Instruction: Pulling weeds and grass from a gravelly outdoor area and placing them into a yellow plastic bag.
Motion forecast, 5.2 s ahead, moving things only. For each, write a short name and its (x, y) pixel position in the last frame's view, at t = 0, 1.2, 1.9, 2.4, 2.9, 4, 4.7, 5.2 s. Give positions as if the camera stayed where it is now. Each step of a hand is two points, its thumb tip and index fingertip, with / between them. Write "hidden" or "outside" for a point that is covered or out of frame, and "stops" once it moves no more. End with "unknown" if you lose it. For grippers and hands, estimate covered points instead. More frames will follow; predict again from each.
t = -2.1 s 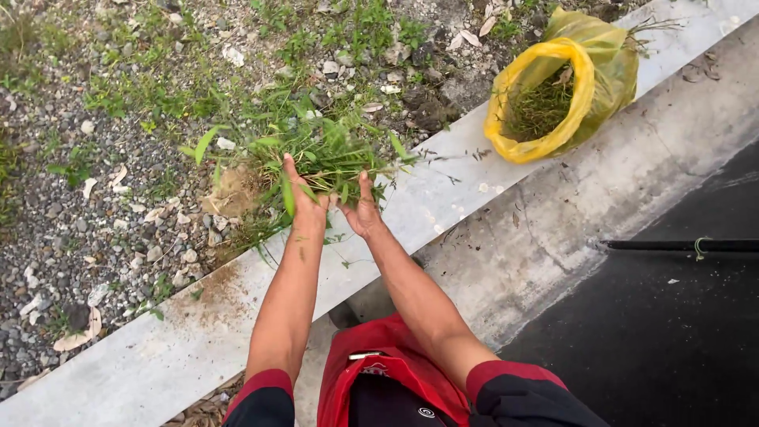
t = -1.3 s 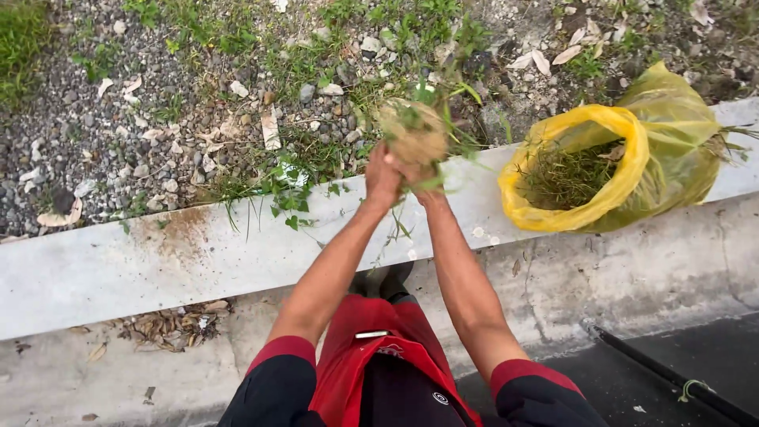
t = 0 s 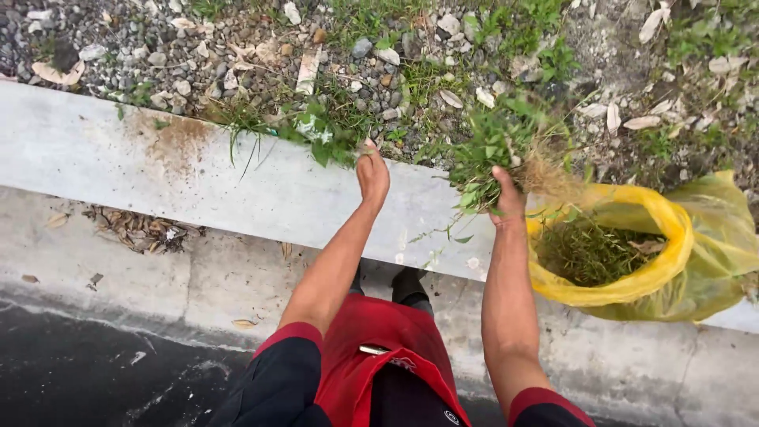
large bunch of weeds with brown roots: (516, 154) (283, 129) (172, 183) (214, 184) (220, 170) (221, 176) (226, 166) (229, 140)
small leafy weed clump: hidden (348, 144) (327, 134) (338, 132) (399, 106) (389, 124) (289, 123) (315, 119)
left hand: (372, 145)/(380, 165) (309, 154)/(302, 146) (186, 190)/(172, 188) (228, 190)/(215, 187) (234, 178)/(220, 173) (230, 179)/(219, 178) (233, 178)/(227, 177) (229, 156)/(229, 151)
right hand: (498, 168)/(498, 161) (294, 159)/(294, 130) (318, 152)/(332, 144) (325, 144)/(330, 147) (395, 91)/(392, 94) (384, 100)/(385, 112) (294, 141)/(287, 135) (303, 131)/(306, 122)

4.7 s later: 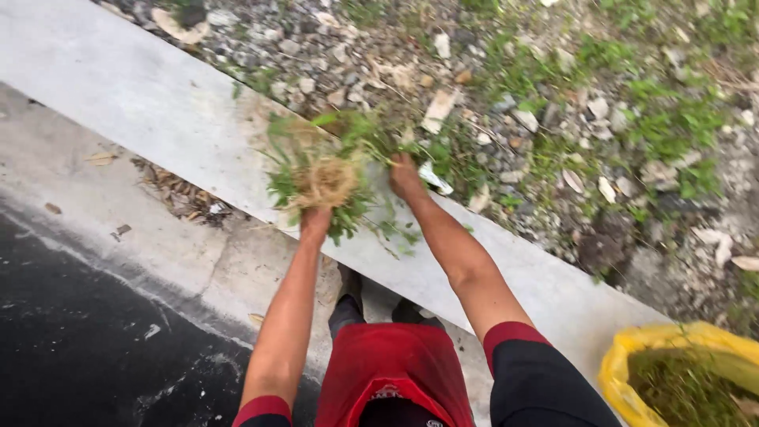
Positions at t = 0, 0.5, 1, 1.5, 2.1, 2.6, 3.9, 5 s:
large bunch of weeds with brown roots: (325, 178) (339, 156) (328, 154) (314, 148) (401, 146) (696, 292) outside outside
small leafy weed clump: (397, 152) (414, 149) (414, 158) (401, 185) (600, 201) hidden hidden hidden
left hand: (331, 194)/(320, 187) (341, 175)/(337, 166) (334, 176)/(332, 168) (320, 170)/(321, 166) (408, 163)/(396, 157) (604, 276)/(608, 242) (648, 346)/(667, 332) (690, 352)/(692, 345)
right hand: (398, 172)/(391, 162) (401, 158)/(404, 150) (409, 169)/(415, 162) (396, 172)/(398, 172) (641, 185)/(625, 177) (589, 282)/(599, 244) outside (737, 377)/outside

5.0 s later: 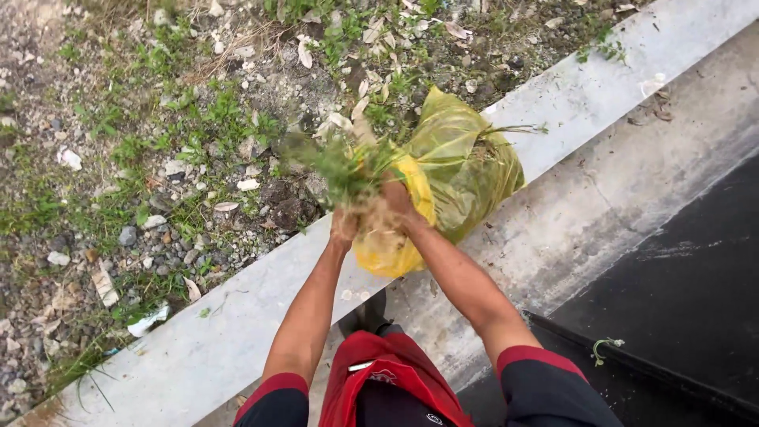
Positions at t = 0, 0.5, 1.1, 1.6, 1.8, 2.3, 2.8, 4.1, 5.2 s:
yellow plastic bag: (436, 184) (448, 176) (455, 170) (456, 167) (456, 168) (450, 175) (454, 174) stops
large bunch of weeds with brown roots: (353, 180) (431, 201) (426, 188) (426, 184) (431, 187) (449, 193) (449, 193) (449, 193) (436, 183)
left hand: (359, 208)/(359, 202) (385, 182)/(387, 180) (411, 170)/(412, 168) (403, 172)/(401, 182) (418, 189)/(413, 193) (418, 201)/(420, 199) (414, 192)/(414, 190) (391, 150)/(396, 158) (404, 145)/(408, 154)
right hand: (381, 192)/(376, 173) (444, 222)/(451, 194) (408, 218)/(406, 206) (427, 205)/(423, 188) (431, 226)/(424, 198) (375, 158)/(375, 149) (408, 158)/(405, 161) (452, 195)/(455, 215) (416, 197)/(421, 197)

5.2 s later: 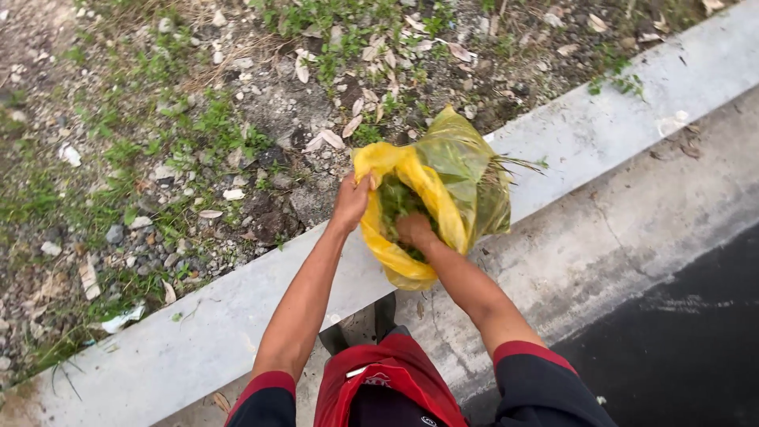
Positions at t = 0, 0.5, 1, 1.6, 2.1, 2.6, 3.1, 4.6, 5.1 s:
yellow plastic bag: (432, 196) (426, 195) (410, 200) (389, 213) (234, 270) (233, 295) (240, 294) outside outside
large bunch of weeds with brown roots: (403, 211) (398, 206) (382, 217) (177, 238) stops
left hand: (366, 172)/(370, 182) (356, 175)/(358, 169) (317, 197)/(320, 198) (272, 229)/(273, 222) (140, 278)/(143, 270) (141, 335)/(116, 338) (159, 323)/(173, 319) outside outside
right hand: (383, 223)/(390, 222) (384, 221)/(393, 203) (381, 223)/(387, 214) (387, 201)/(390, 193) (231, 225)/(225, 204) (188, 232)/(193, 242) (193, 286)/(167, 266) outside outside

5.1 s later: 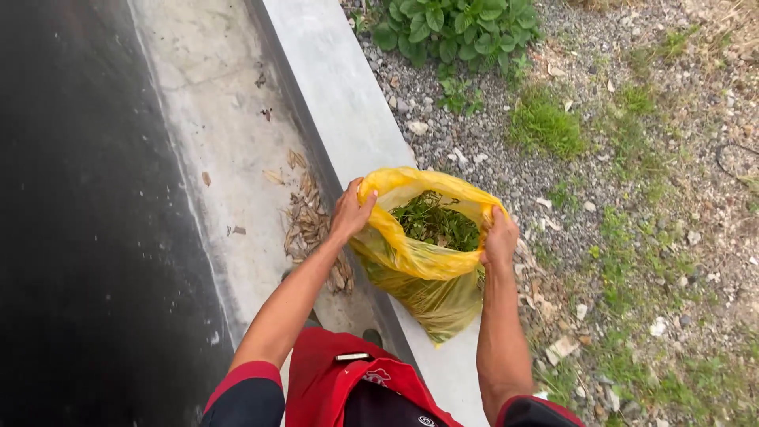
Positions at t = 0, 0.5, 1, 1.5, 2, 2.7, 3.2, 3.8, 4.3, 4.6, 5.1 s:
yellow plastic bag: (427, 249) (362, 129) (332, 33) (328, 8) (325, 13) (330, 7) stops
left hand: (374, 193)/(361, 179) (311, 77)/(307, 55) outside outside outside outside outside outside outside outside outside
right hand: (497, 209)/(487, 206) (427, 83)/(419, 87) outside outside outside outside outside outside outside outside outside

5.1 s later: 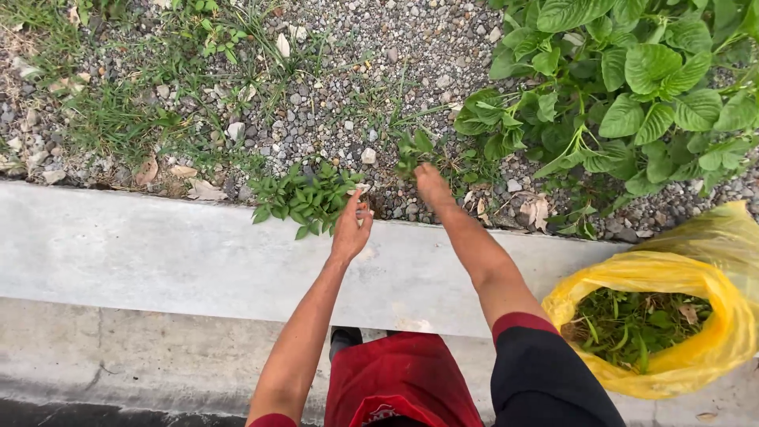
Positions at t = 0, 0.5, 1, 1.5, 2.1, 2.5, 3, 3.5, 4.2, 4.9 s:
small bunch of leafy green weeds: (416, 157) (458, 170) (464, 179) (462, 199) (463, 203) (432, 193) (415, 177) (398, 188) (346, 200) (300, 216)
small grass tuft: hidden hidden hidden hidden hidden (495, 171) (495, 171) (495, 171) (467, 171) (359, 186)
left hand: (369, 215)/(357, 188) (384, 213)/(372, 189) (385, 210)/(374, 187) (394, 223)/(384, 197) (390, 208)/(379, 186) (430, 202)/(418, 189) (417, 194)/(412, 191) (401, 202)/(394, 200) (354, 211)/(348, 206) (315, 225)/(307, 216)
right hand: (422, 180)/(423, 172) (455, 179)/(461, 178) (452, 184)/(459, 193) (448, 186)/(453, 194) (459, 203)/(455, 196) (424, 212)/(426, 192) (479, 176)/(483, 154) (472, 160)/(473, 171) (430, 181)/(455, 177) (370, 182)/(379, 196)

